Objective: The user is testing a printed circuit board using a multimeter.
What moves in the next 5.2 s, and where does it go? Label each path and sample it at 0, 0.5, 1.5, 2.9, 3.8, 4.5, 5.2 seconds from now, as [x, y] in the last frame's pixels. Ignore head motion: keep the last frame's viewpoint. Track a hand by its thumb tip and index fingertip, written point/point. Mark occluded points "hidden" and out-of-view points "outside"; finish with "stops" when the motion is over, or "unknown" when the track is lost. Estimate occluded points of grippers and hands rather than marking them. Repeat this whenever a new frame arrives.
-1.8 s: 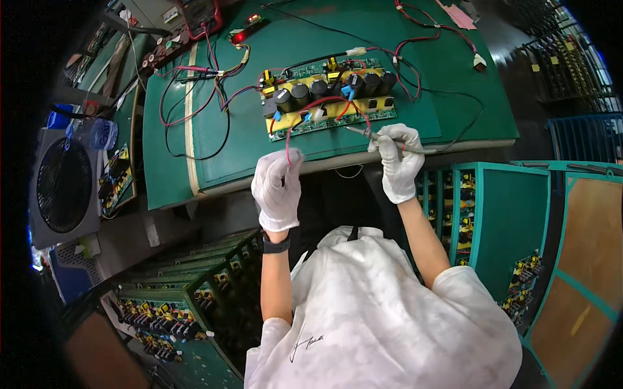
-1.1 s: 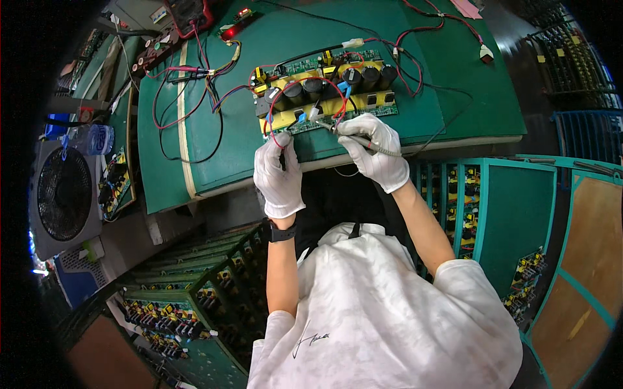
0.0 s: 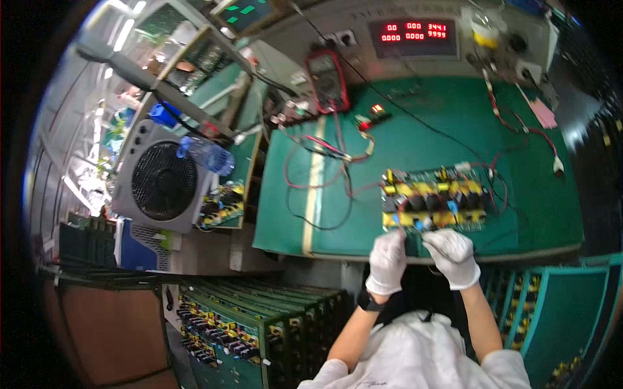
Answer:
grey test probe: [438, 249] [437, 247] [441, 248] [446, 245] [492, 195] [437, 138] [437, 143]
red probe lead with clip: [409, 199] [411, 195] hidden [409, 187] [416, 167] [389, 164] [388, 164]
right hand: [427, 244]/[428, 238] [429, 245]/[428, 239] [434, 239]/[433, 235] [435, 238]/[436, 235] [477, 197]/[480, 186] [430, 151]/[427, 137] [433, 157]/[430, 145]

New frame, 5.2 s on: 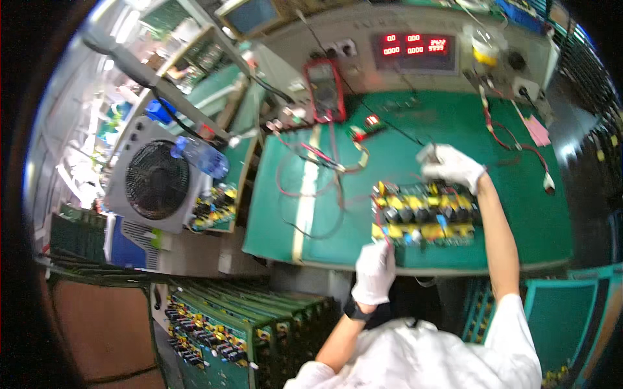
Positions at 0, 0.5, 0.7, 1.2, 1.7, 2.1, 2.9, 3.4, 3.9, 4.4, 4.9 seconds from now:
grey test probe: [428, 159] [423, 157] [420, 156] [422, 161] [449, 155] [535, 201] [541, 226] stops
red probe lead with clip: [389, 183] [389, 183] [387, 181] [380, 189] [409, 171] [520, 208] [513, 230] stops
red-black power cable with white connector: [452, 177] [452, 177] [452, 177] [452, 177] [452, 177] [452, 177] [452, 177] [452, 177] [451, 179] [445, 185] [456, 198]
black board cable with white plug: [443, 179] [443, 179] [443, 179] [443, 179] [443, 179] [443, 179] [443, 179] [443, 179] [439, 180] [434, 181] [410, 168]
left hand: [389, 249]/[389, 241] [385, 249]/[385, 239] [384, 244]/[383, 237] [387, 249]/[386, 240] [396, 246]/[392, 237] [503, 238]/[505, 219] [473, 280]/[476, 258] [459, 294]/[465, 275] [453, 235]/[456, 220] [438, 185]/[430, 180] [412, 172]/[410, 169]
right hand: [424, 172]/[422, 160] [416, 167]/[415, 165] [413, 170]/[410, 168] [414, 178]/[411, 178] [444, 159]/[438, 155] [538, 199]/[534, 191] [543, 184]/[541, 173] [547, 182]/[547, 167] [452, 179]/[449, 166] [445, 186]/[445, 176] [454, 197]/[458, 188]

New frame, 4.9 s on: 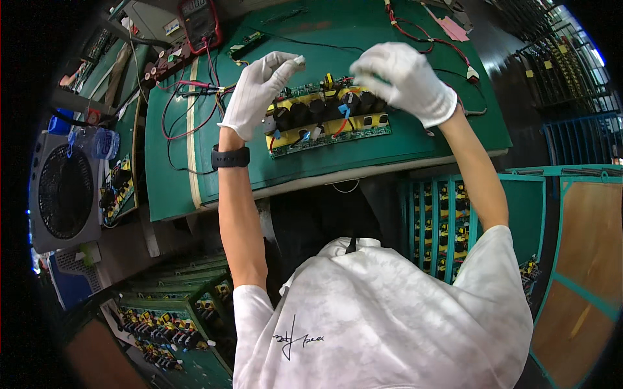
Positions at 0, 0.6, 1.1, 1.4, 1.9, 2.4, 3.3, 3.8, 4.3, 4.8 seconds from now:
red-black power cable with white connector: [358, 78] [381, 79] [362, 101] [357, 97] [386, 80] [401, 88] [397, 92] [391, 95] [389, 93] [413, 98]
black board cable with white plug: [298, 61] [315, 100] [324, 111] hidden hidden hidden hidden hidden hidden [345, 98]
black board cable with white plug: [316, 133] [325, 135] [337, 114] [346, 100] [376, 80] [389, 88] [388, 92] [383, 95] [393, 96] [403, 96]
left hand: [299, 61]/[300, 64] [312, 103]/[313, 93] [322, 122]/[326, 102] [354, 113]/[355, 77] [377, 86]/[372, 62] [381, 92]/[382, 84] [379, 95]/[381, 89] [376, 98]/[378, 90] [363, 104]/[368, 83] [255, 111]/[255, 102]
right hand: [357, 81]/[361, 72] [333, 149]/[332, 142] [374, 119]/[363, 107] [372, 116]/[363, 103] [402, 93]/[389, 79] [399, 97]/[400, 79] [399, 101]/[396, 85] [390, 105]/[389, 91] [393, 100]/[392, 86] [409, 107]/[412, 85]

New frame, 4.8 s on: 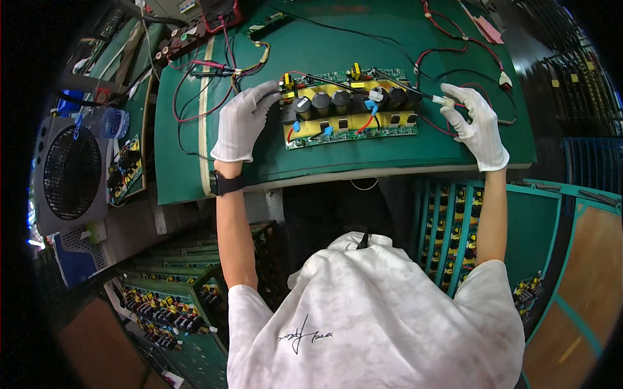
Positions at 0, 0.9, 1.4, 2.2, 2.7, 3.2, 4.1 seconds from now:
grey test probe: [504, 122] [504, 122] hidden hidden hidden hidden [483, 95]
red-blue test wire with small plug: [275, 91] [309, 58] [325, 48] [308, 47] [312, 44] [312, 47] [340, 79]
left hand: [275, 97]/[275, 87] [300, 61]/[302, 51] [317, 50]/[319, 42] [294, 51]/[295, 46] [303, 49]/[303, 41] [305, 51]/[305, 44] [330, 81]/[339, 72]
right hand: [442, 111]/[447, 88] [444, 117]/[447, 91] [407, 58]/[398, 50] [344, 85]/[344, 83] [351, 81]/[352, 77] [351, 82]/[353, 77] [461, 81]/[457, 75]

